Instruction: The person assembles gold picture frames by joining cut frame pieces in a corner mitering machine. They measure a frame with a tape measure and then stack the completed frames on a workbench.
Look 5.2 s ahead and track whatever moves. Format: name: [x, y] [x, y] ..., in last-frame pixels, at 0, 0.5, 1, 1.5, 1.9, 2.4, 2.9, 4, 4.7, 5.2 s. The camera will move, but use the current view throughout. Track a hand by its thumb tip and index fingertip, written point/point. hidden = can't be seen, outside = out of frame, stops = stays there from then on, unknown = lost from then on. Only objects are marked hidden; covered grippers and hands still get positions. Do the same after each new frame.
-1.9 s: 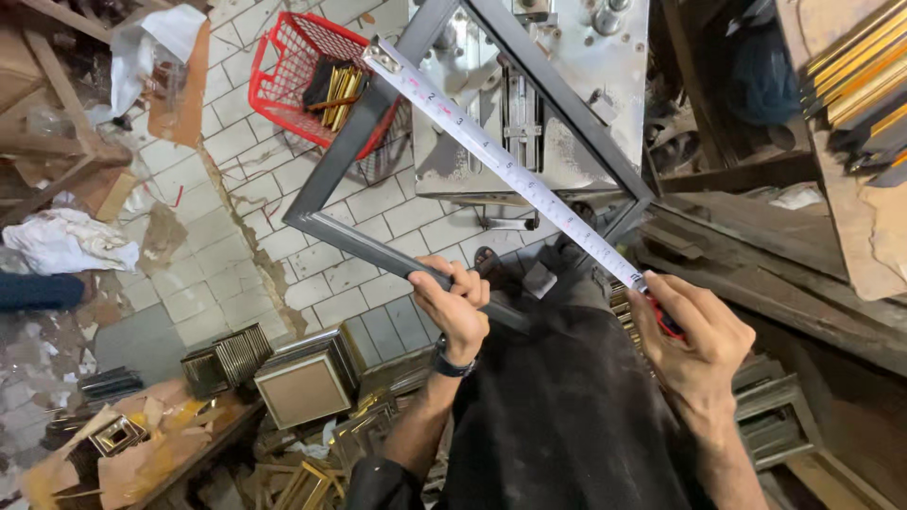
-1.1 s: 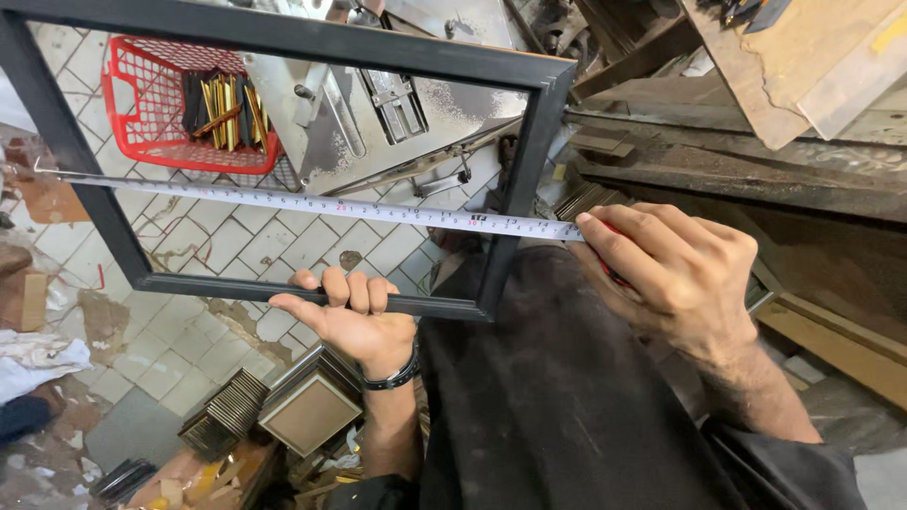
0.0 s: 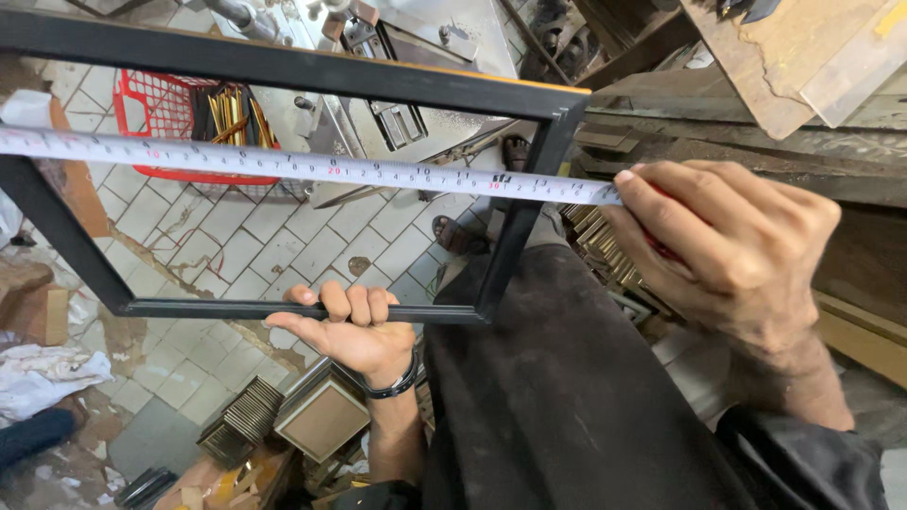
red tape measure: [658, 221] [706, 189] [697, 183] [602, 290] [567, 313] [554, 304] [566, 274] [569, 273] [581, 297] [762, 69]
gold picture frame with black back: [291, 184] [296, 209] [285, 219] [290, 157] [288, 148] [245, 163] [256, 166] [259, 158] [240, 131] outside
left hand: [270, 322]/[313, 298] [276, 321]/[317, 300] [276, 321]/[316, 303] [255, 320]/[309, 284] [259, 300]/[315, 278] [237, 305]/[292, 287] [222, 308]/[277, 296] [221, 301]/[276, 279] [215, 295]/[270, 273] outside
right hand: [608, 197]/[621, 179] [643, 176]/[658, 148] [633, 183]/[646, 151] [568, 272]/[578, 252] [541, 304]/[539, 285] [530, 299]/[528, 284] [538, 283]/[535, 260] [537, 283]/[538, 262] [547, 293]/[545, 263] [721, 67]/[774, 12]

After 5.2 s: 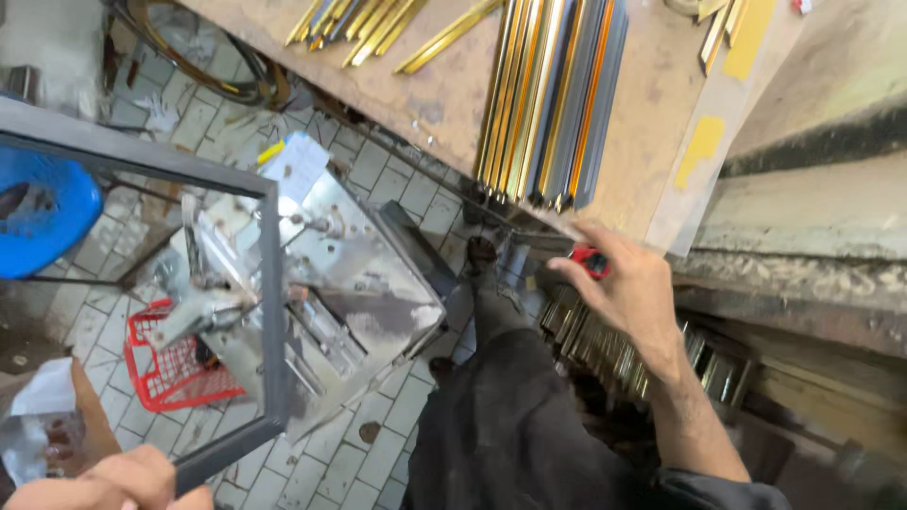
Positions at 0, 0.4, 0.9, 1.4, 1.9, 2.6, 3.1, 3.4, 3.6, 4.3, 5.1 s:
red tape measure: [588, 261] [666, 118] outside stops
gold picture frame with black back: [106, 305] outside outside outside outside outside outside outside outside outside outside
left hand: [31, 504]/[91, 436] [445, 53]/[401, 18] outside outside outside outside outside outside outside outside outside
right hand: [560, 261]/[582, 217] [636, 132]/[667, 100] outside outside outside outside outside outside outside outside outside

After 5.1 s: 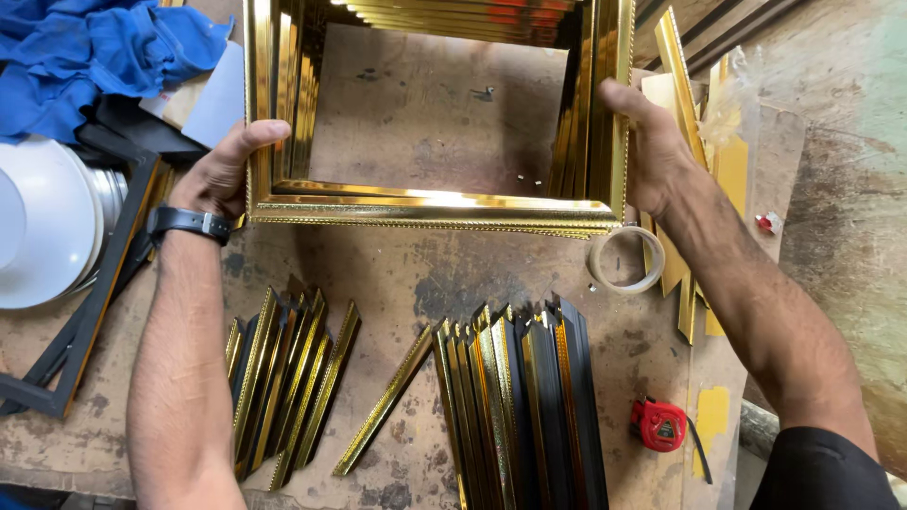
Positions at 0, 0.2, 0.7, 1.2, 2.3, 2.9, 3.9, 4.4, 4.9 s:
gold picture frame with black back: [439, 92] [442, 107] [372, 85] [395, 125] [466, 156] [475, 114] [522, 182] [522, 182] hidden
stack of gold picture frames: [439, 108] [441, 117] [398, 205] [415, 229] [451, 172] [463, 133] [541, 238] stops
short gold frame piece: [383, 399] [383, 399] [383, 399] [383, 399] [383, 399] [383, 399] [383, 399] [378, 417] outside
left hand: [278, 126]/[297, 129] [250, 121]/[280, 106] [290, 331]/[281, 265] [282, 342]/[275, 267] [262, 204]/[266, 127] [289, 87]/[306, 128] [85, 259]/[119, 248] [381, 428]/[366, 415] outside
right hand: [618, 97]/[585, 108] [603, 154]/[590, 126] [662, 280]/[663, 237] [606, 264]/[608, 223] [620, 313]/[593, 259] [639, 248]/[631, 218] [854, 266]/[835, 255] [653, 475]/[649, 452] [561, 405]/[575, 395]

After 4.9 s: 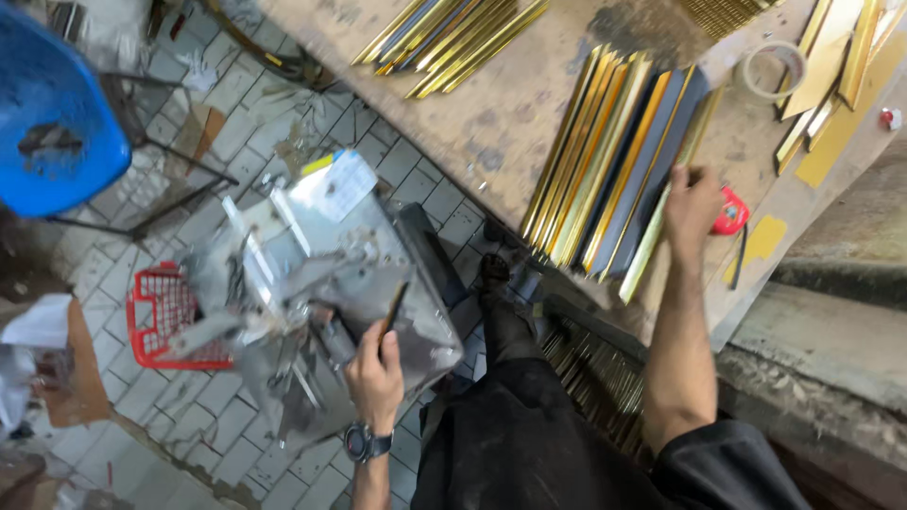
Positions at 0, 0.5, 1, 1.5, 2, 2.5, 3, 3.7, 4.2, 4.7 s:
short gold frame piece: [391, 315] [316, 354] [304, 325] [301, 322] [303, 321] [308, 317] [305, 308] [304, 314] [306, 369] [556, 1]
long gold frame piece: [672, 195] [482, 340] [429, 299] [437, 299] [430, 295] [425, 294] [425, 288] [427, 300] [394, 343] [645, 117]
left hand: [392, 330]/[384, 316] [317, 378]/[303, 367] [320, 341]/[298, 328] [314, 335]/[295, 324] [312, 333]/[292, 323] [313, 331]/[289, 323] [307, 328]/[294, 318] [305, 328]/[294, 317] [317, 394]/[303, 384] [424, 326]/[417, 315]
right hand: [681, 164]/[691, 170] [461, 352]/[447, 333] [395, 297]/[382, 286] [412, 290]/[387, 283] [414, 288]/[382, 281] [393, 295]/[378, 284] [382, 289]/[372, 275] [389, 292]/[366, 280] [451, 370]/[429, 351] [646, 169]/[657, 142]

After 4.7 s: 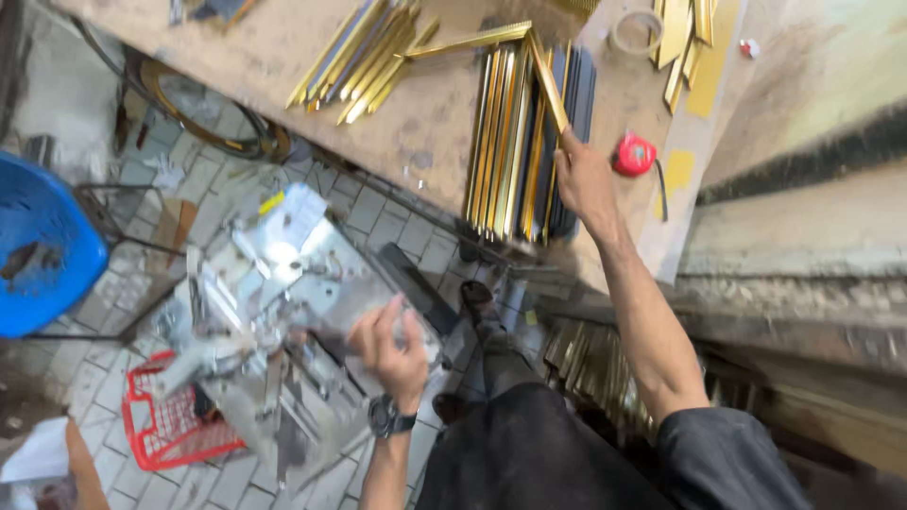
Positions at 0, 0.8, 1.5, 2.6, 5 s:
short gold frame piece: [465, 41] outside hidden hidden outside
long gold frame piece: [558, 113] [558, 67] hidden hidden [560, 106]
short gold frame piece: [394, 71] [433, 58] [300, 371] [291, 336] hidden
long gold frame piece: hidden [650, 120] [430, 333] [398, 298] hidden
left hand: [407, 311]/[398, 300] [431, 96]/[423, 101] [311, 393]/[297, 377] [304, 350]/[287, 341] unknown
right hand: [566, 150]/[569, 128] [649, 112]/[659, 102] [430, 336]/[400, 330] [370, 297]/[358, 288] outside

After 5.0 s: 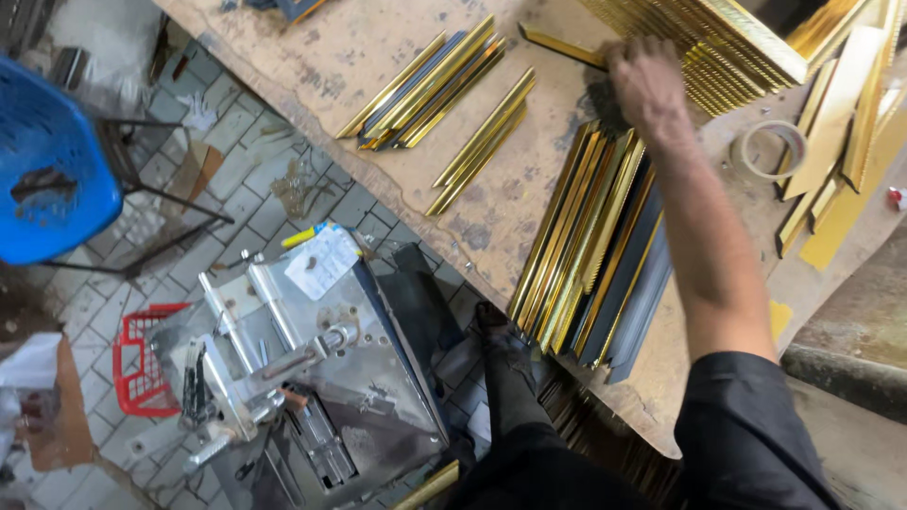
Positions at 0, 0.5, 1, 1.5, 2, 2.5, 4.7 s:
short gold frame piece: [574, 50] [466, 222] [358, 395] [367, 383] [357, 379] [360, 395] [360, 382]
long gold frame piece: [624, 191] [636, 328] [409, 499] [399, 503] [410, 483] [393, 503] outside
long gold frame piece: hidden outside [257, 473] [266, 469] [282, 452] [272, 471] outside
right hand: [624, 66]/[615, 45] [632, 269]/[626, 258] [392, 408]/[368, 400] [368, 393]/[352, 381] [370, 390]/[350, 373] [363, 400]/[339, 390] [376, 392]/[362, 381]

